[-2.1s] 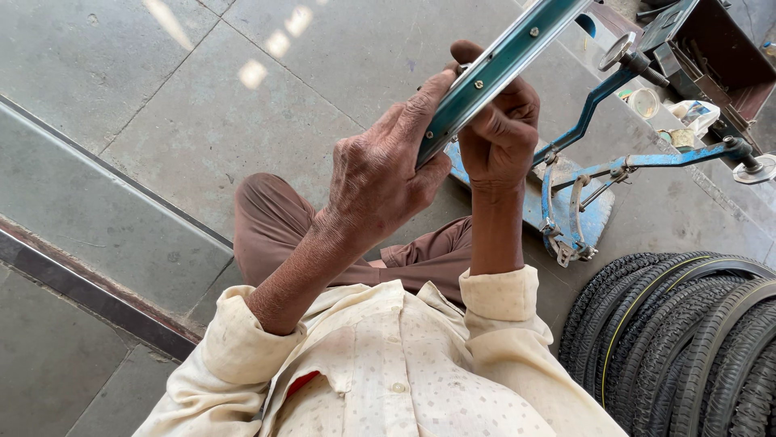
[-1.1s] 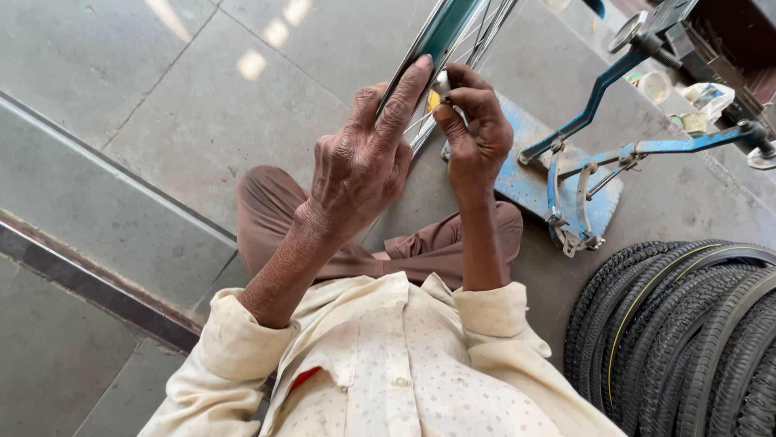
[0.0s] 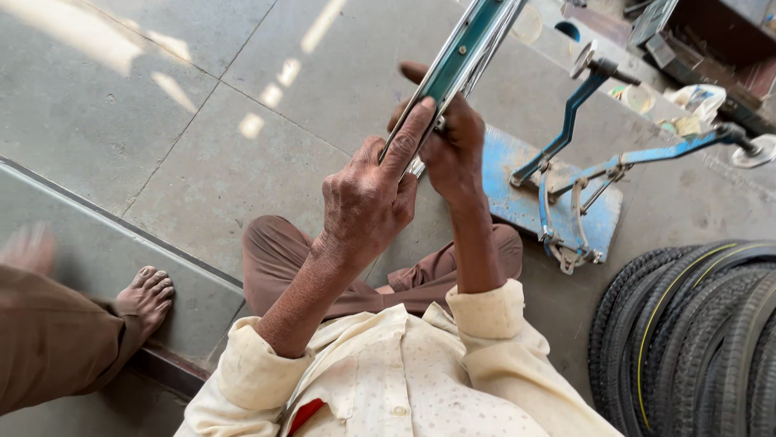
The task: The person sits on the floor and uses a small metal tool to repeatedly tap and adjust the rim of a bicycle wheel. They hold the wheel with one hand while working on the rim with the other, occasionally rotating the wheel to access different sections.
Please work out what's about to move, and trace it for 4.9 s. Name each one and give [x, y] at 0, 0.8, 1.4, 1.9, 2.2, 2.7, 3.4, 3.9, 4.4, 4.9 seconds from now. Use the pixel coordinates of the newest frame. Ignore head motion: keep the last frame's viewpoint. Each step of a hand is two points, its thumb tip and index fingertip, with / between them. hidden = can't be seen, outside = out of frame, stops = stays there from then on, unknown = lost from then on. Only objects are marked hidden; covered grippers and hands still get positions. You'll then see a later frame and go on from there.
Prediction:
bicycle wheel with teal rim: [451, 75] [470, 87] [468, 86] [474, 84] [482, 70] [488, 80] [485, 75] [474, 71] [465, 70] [458, 68]
round metal spoke wrench: [439, 123] hidden hidden hidden [486, 107] [487, 114] [484, 102] [481, 94] [449, 108] hidden
left hand: [399, 171]/[417, 108] [425, 161]/[445, 104] [432, 152]/[451, 95] [440, 150]/[461, 90] [443, 147]/[465, 88] [448, 156]/[421, 70] [441, 160]/[416, 75] [430, 156]/[413, 74] [419, 145]/[421, 76] [412, 123]/[431, 55]
right hand: [410, 122]/[414, 80] [434, 104]/[449, 67] [449, 110]/[477, 66] [485, 123]/[495, 99] [458, 94]/[472, 65] [489, 127]/[497, 106] [474, 124]/[487, 76] [488, 96]/[489, 82] [445, 106]/[455, 96] [440, 75]/[447, 56]

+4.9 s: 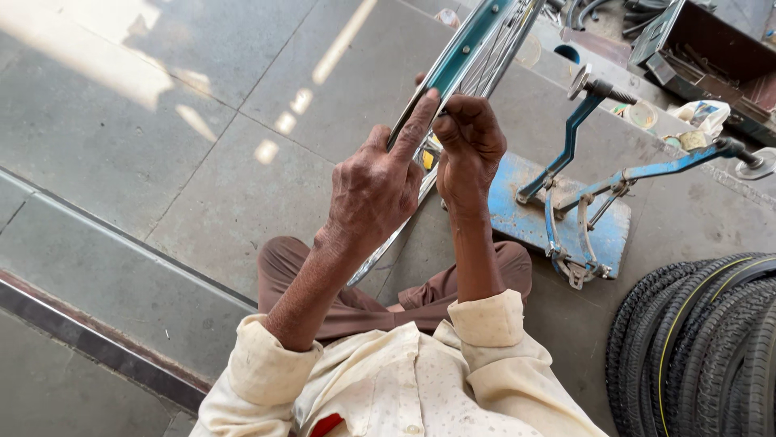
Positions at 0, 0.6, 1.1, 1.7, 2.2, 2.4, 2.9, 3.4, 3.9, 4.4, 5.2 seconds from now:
bicycle wheel with teal rim: [455, 103] [462, 94] [447, 111] [462, 122] [460, 122] [454, 125] [464, 128] [463, 134] [443, 142] [388, 206] [376, 122]
round metal spoke wrench: hidden hidden hidden [432, 135] [423, 137] [419, 137] [423, 151] [409, 144] [394, 137] [379, 130] hidden
left hand: [414, 153]/[428, 94] [417, 170]/[429, 113] [420, 183]/[415, 125] [419, 197]/[386, 131] [412, 194]/[377, 132] [410, 196]/[373, 136] [417, 207]/[384, 145] [418, 205]/[390, 144] [423, 202]/[393, 154] [350, 185]/[356, 137] [290, 103]/[321, 34]
right hand: [438, 110]/[444, 93] [449, 135]/[455, 102] [434, 156]/[435, 107] [417, 147]/[433, 117] [421, 171]/[446, 142] [435, 174]/[440, 153] [412, 166]/[412, 128] [424, 163]/[451, 141] [415, 182]/[433, 170] [374, 144]/[387, 138] [443, 153]/[441, 150]

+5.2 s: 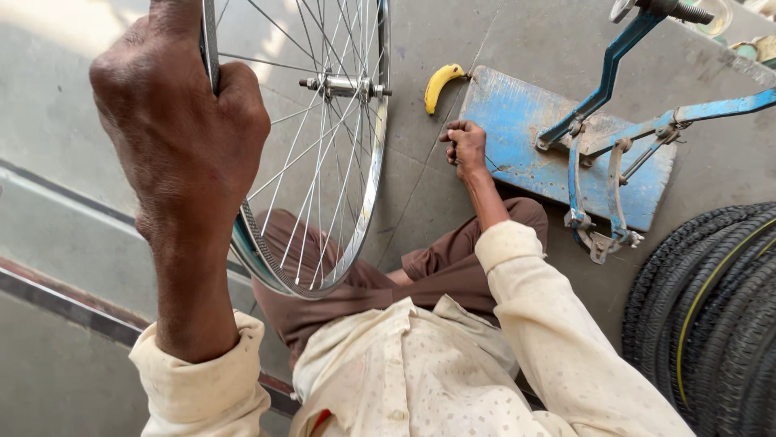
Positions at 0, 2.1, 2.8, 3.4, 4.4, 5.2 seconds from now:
bicycle wheel with teal rim: [318, 103] [380, 74] [383, 167] [366, 148] [382, 164] [372, 153]
round metal spoke wrench: hidden hidden [455, 210] [453, 145] [479, 189] [387, 170]
yellow banana: [439, 83] outside hidden hidden hidden hidden
left hand: [188, 91]/outside [262, 85]/[256, 31] [385, 144]/[374, 49] [344, 138]/[328, 39] [360, 185]/[355, 109] [349, 230]/[310, 196]
right hand: [437, 108]/[435, 102] [622, 431]/[637, 436] [474, 209]/[465, 178] [501, 153]/[464, 129] [544, 197]/[493, 180] [375, 188]/[387, 147]

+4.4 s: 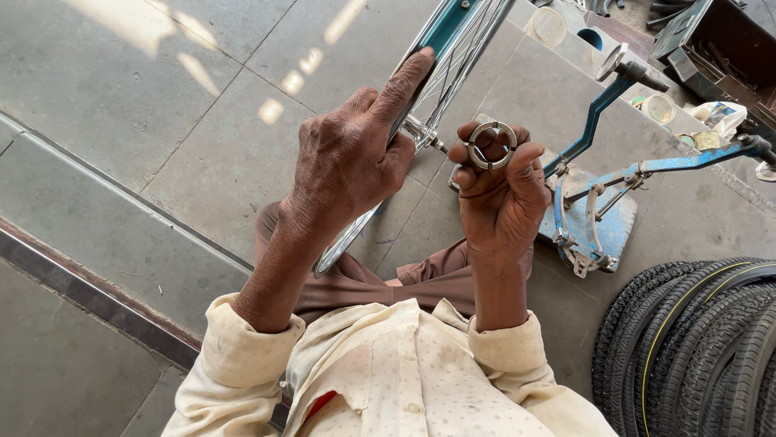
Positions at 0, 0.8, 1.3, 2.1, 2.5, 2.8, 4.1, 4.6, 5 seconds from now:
bicycle wheel with teal rim: [422, 109] [419, 94] [432, 62] [435, 51] [424, 73] [421, 104] [389, 144] [417, 77] [441, 62]
round metal spoke wrench: [491, 144] [418, 126] hidden hidden [426, 89] [423, 99] [402, 76] [420, 77] [435, 91]
left hand: [395, 133]/[417, 52] [377, 173]/[371, 111] [380, 177]/[390, 115] [388, 149]/[393, 84] [393, 141]/[401, 67] [387, 137]/[399, 68] [363, 117]/[370, 55] [393, 126]/[400, 63] [403, 139]/[408, 76]
right hand: [541, 151]/[502, 139] [405, 140]/[422, 107] [406, 146]/[417, 130] [422, 98]/[414, 82] [426, 86]/[427, 70] [424, 96]/[427, 75] [364, 74]/[375, 22] [395, 71]/[422, 22] [420, 104]/[439, 62]

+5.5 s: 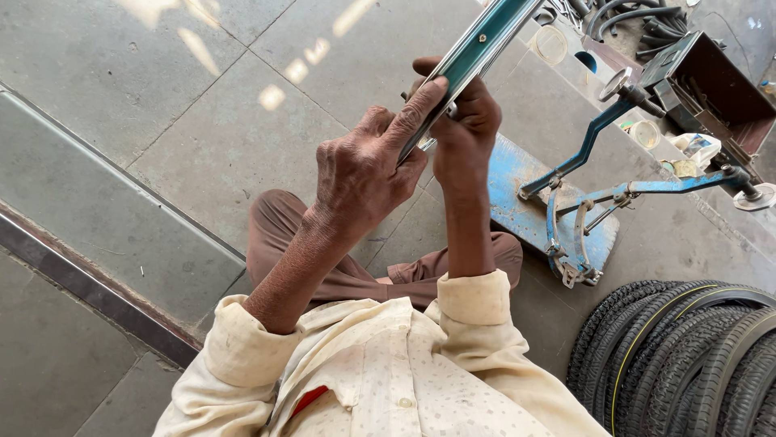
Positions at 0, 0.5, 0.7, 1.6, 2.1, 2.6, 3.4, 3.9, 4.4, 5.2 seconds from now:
bicycle wheel with teal rim: [463, 70] [456, 67] [465, 77] [458, 102] [464, 108] [467, 112] [436, 106] [441, 89] [468, 43] [467, 104]
round metal spoke wrench: [451, 109] [452, 124] [452, 129] [425, 127] [430, 124] hidden hidden [498, 74] [469, 84] [431, 98]
left hand: [422, 146]/[424, 82] [416, 155]/[376, 69] [418, 161]/[378, 80] [409, 188]/[373, 108] [414, 185]/[383, 110] [418, 183]/[385, 104] [384, 178]/[364, 121] [418, 141]/[433, 86] [411, 125]/[431, 60] [404, 123]/[428, 74]
right hand: [421, 104]/[440, 55] [429, 126]/[455, 94] [420, 117]/[428, 82] [434, 159]/[434, 110] [437, 166]/[449, 150] [422, 143]/[423, 107] [450, 95]/[452, 61] [502, 92]/[509, 78] [433, 92]/[445, 81] [403, 92]/[415, 44]

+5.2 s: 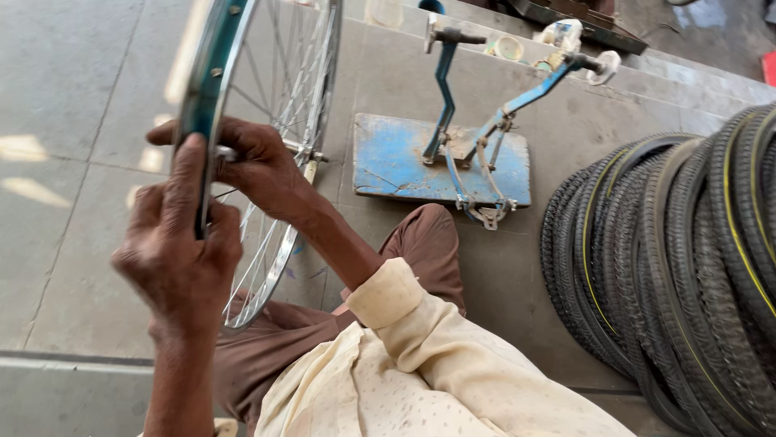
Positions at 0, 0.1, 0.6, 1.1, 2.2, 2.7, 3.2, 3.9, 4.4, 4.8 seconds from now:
bicycle wheel with teal rim: [255, 146] [251, 141] [250, 147] [234, 89] [230, 114] [232, 129] [246, 131] [243, 134] [248, 118] [241, 113]
left hand: [207, 194]/[184, 145] [202, 193]/[176, 146] [197, 204]/[181, 148] [248, 189]/[210, 138] [260, 191]/[146, 153] [264, 201]/[152, 165] [276, 204]/[170, 169] [279, 201]/[174, 162] [268, 190]/[229, 141] [261, 168]/[222, 101]
right hand: [190, 164]/[170, 115] [204, 173]/[186, 120] [215, 170]/[199, 100] [242, 170]/[236, 124] [241, 161]/[242, 120] [249, 181]/[249, 135] [241, 167]/[227, 132] [265, 199]/[270, 166] [266, 162]/[267, 145] [255, 130]/[259, 116]

